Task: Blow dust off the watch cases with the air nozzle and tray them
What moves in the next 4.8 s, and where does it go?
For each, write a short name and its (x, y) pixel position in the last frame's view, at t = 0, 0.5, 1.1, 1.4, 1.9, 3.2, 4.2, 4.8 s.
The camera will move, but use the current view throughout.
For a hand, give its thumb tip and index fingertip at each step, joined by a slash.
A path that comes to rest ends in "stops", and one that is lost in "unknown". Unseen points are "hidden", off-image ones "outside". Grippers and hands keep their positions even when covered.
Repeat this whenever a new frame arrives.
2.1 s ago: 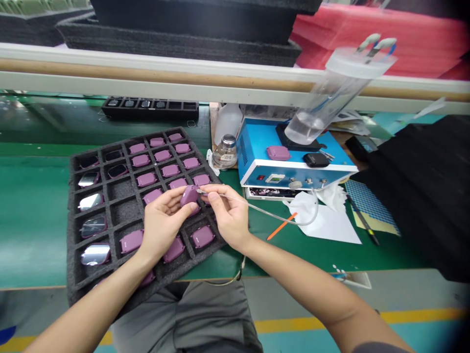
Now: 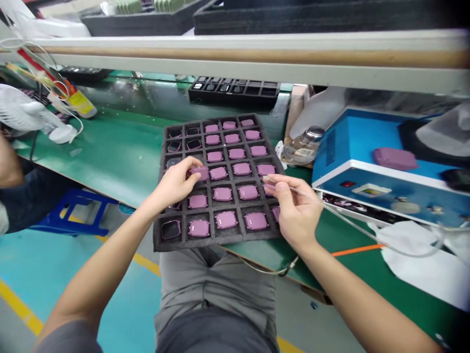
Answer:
purple watch case: (193, 144) (197, 140) (262, 171) stops
air nozzle with clear hose: (272, 182) (276, 183) (283, 175) (282, 173) stops
left hand: (203, 175)/(208, 167) (196, 146)/(198, 139) (268, 175)/(259, 168) (266, 173)/(256, 163) (269, 176)/(257, 166) stops
right hand: (283, 183)/(275, 180) (285, 182)/(275, 180) (291, 180)/(282, 176) (292, 177)/(282, 173) (292, 176)/(283, 173) (288, 173)/(279, 171) stops

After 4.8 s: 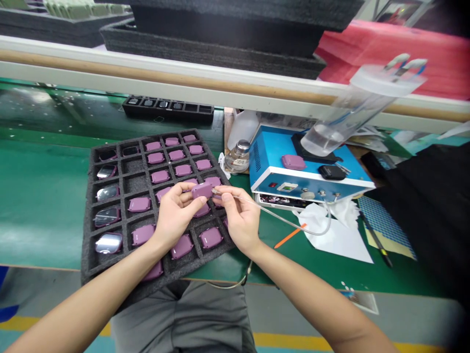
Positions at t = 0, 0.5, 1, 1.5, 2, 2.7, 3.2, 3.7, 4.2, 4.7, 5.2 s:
purple watch case: (202, 191) (202, 191) (203, 191) (147, 177) (135, 183) stops
purple watch case: (131, 150) (131, 150) (131, 150) (131, 150) (124, 159) (203, 192) (204, 189) stops
air nozzle with clear hose: (220, 193) (220, 193) (221, 193) (218, 201) (217, 203) (222, 197) (222, 194) stops
left hand: (210, 198)/(198, 189) (211, 198)/(198, 190) (210, 197)/(199, 189) (151, 184)/(153, 171) (122, 164)/(128, 160) (210, 198)/(205, 187) (210, 194)/(196, 185) stops

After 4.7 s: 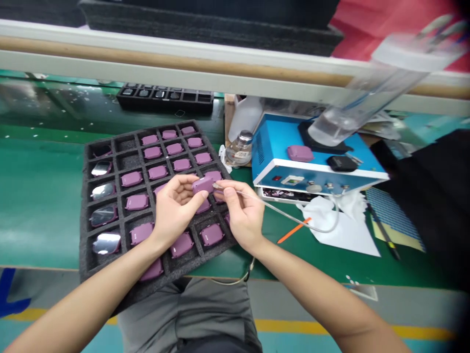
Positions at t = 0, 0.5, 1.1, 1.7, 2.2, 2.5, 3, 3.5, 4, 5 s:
purple watch case: (203, 185) (202, 184) (202, 184) (202, 184) (202, 184) (202, 185) (203, 184) (165, 170) (129, 168) (129, 165)
purple watch case: (113, 292) (113, 292) (113, 292) (113, 292) (113, 292) (113, 292) (113, 292) (113, 292) (113, 292) (104, 299)
air nozzle with clear hose: (222, 187) (222, 186) (222, 186) (222, 186) (222, 186) (222, 186) (223, 186) (219, 196) (215, 202) (216, 205)
left hand: (211, 193)/(198, 182) (210, 192)/(198, 179) (210, 192)/(198, 179) (210, 192)/(198, 179) (210, 192)/(197, 180) (210, 192)/(198, 180) (209, 192)/(198, 179) (160, 175)/(164, 162) (128, 173)/(132, 164) (102, 278)/(122, 255)
right hand: (227, 188)/(220, 187) (226, 186)/(219, 184) (226, 185)/(219, 184) (226, 185)/(218, 185) (226, 186)/(218, 185) (226, 185)/(218, 185) (226, 185)/(218, 185) (226, 194)/(218, 193) (221, 199)/(215, 198) (223, 200)/(219, 197)

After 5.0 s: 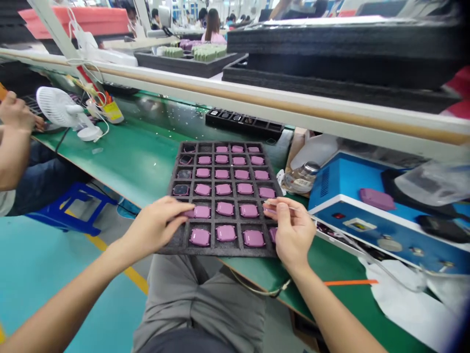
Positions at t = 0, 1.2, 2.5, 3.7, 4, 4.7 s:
purple watch case: (173, 231) (267, 186) (268, 186) (264, 185) (267, 184) (270, 182)
air nozzle with clear hose: (272, 205) (284, 193) (284, 193) (281, 192) (284, 192) (290, 188)
left hand: (186, 213)/(197, 207) (272, 191)/(265, 180) (272, 193)/(266, 181) (270, 192)/(264, 181) (272, 191)/(264, 180) (275, 191)/(267, 177)
right hand: (281, 202)/(276, 201) (292, 194)/(284, 192) (291, 195)/(284, 194) (287, 192)/(278, 192) (288, 190)/(279, 189) (293, 188)/(284, 187)

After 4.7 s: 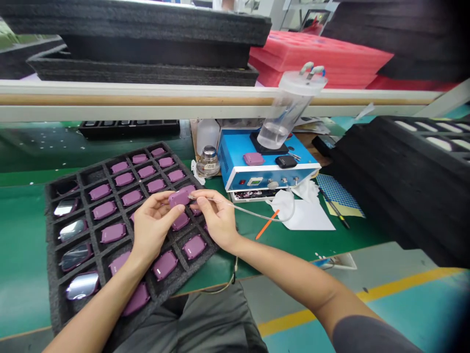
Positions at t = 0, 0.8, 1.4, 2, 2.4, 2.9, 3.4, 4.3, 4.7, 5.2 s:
purple watch case: (181, 197) (182, 197) (182, 196) (183, 198) (183, 196) (139, 199) (87, 192) (97, 179) stops
purple watch case: (82, 285) (82, 285) (82, 285) (82, 285) (82, 285) (82, 285) (82, 285) (127, 231) (188, 204) (186, 206)
air nozzle with clear hose: (198, 197) (198, 198) (198, 197) (197, 199) (199, 196) (194, 210) (194, 216) (194, 214) (198, 200) (196, 203)
left hand: (187, 207)/(175, 194) (188, 206)/(176, 193) (187, 206)/(176, 194) (188, 208)/(176, 195) (188, 206)/(176, 194) (137, 203)/(140, 191) (89, 201)/(83, 189) (118, 225)/(121, 208) (191, 206)/(187, 196) (190, 209)/(186, 198)
right hand: (198, 197)/(193, 197) (199, 196)/(193, 196) (200, 196)/(194, 196) (198, 198)/(194, 198) (198, 197)/(193, 197) (198, 208)/(195, 207) (199, 212)/(197, 210) (196, 211)/(193, 212) (203, 201)/(198, 198) (201, 204)/(195, 201)

